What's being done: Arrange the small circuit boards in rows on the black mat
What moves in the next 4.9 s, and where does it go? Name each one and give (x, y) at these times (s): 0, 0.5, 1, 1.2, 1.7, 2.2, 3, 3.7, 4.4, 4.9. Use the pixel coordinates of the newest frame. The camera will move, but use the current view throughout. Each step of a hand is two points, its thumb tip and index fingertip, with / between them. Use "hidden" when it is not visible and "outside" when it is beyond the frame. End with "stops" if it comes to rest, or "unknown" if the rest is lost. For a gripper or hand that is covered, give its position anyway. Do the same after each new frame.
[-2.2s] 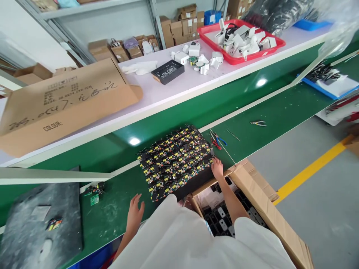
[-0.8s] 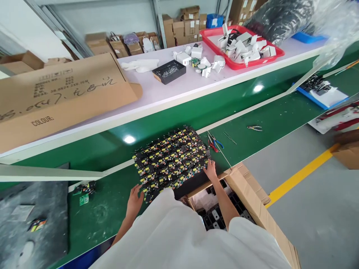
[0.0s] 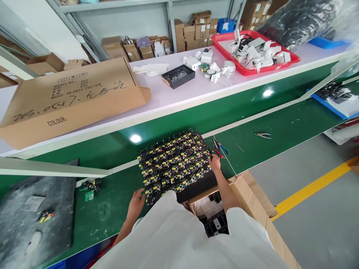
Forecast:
small green circuit board: (89, 195) (89, 195) (89, 195) (89, 195) (89, 195) (89, 199) (89, 207) (83, 234) (144, 217) (158, 211)
small circuit board with yellow and black components: (96, 184) (96, 184) (96, 184) (96, 184) (96, 184) (96, 184) (109, 196) (114, 194) (170, 206) (168, 207)
left hand: (146, 192)/(144, 189) (146, 191)/(144, 189) (144, 192)/(143, 190) (140, 200)/(139, 198) (113, 229)/(113, 226) (90, 208)/(90, 202) (90, 206)/(91, 202) (78, 232)/(89, 226) (143, 210)/(146, 209) (159, 212)/(157, 207)
right hand: (208, 156)/(210, 154) (207, 157)/(209, 154) (206, 167)/(207, 166) (184, 187)/(186, 188) (138, 208)/(144, 207) (84, 206)/(84, 200) (105, 204)/(109, 199) (105, 199)/(109, 194) (166, 209)/(169, 206) (167, 213)/(170, 207)

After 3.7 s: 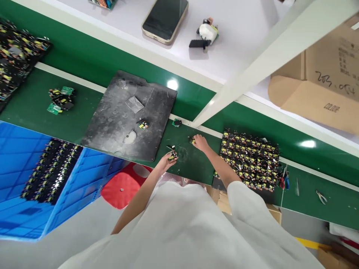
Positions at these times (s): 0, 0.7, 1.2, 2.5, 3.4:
small green circuit board: (173, 155) (214, 178) (222, 181) (225, 183) (223, 184)
small circuit board with yellow and black components: (192, 140) (232, 184) (227, 183) (228, 185) (229, 187)
left hand: (172, 152)/(175, 152) (217, 173)/(215, 172) (224, 183)/(221, 177) (226, 189)/(226, 182) (224, 188)/(222, 182)
right hand: (190, 141)/(191, 138) (230, 185)/(232, 184) (226, 187)/(229, 184) (229, 189)/(230, 186) (228, 189)/(229, 187)

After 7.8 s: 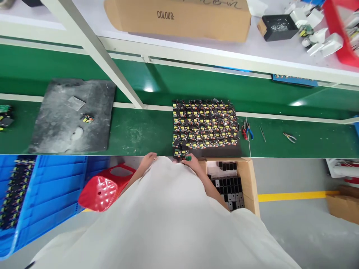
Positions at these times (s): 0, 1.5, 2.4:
small circuit board with yellow and black components: (188, 158) (185, 156) (192, 147)
right hand: (183, 158)/(185, 157) (185, 162)/(183, 157) (192, 156)/(191, 151)

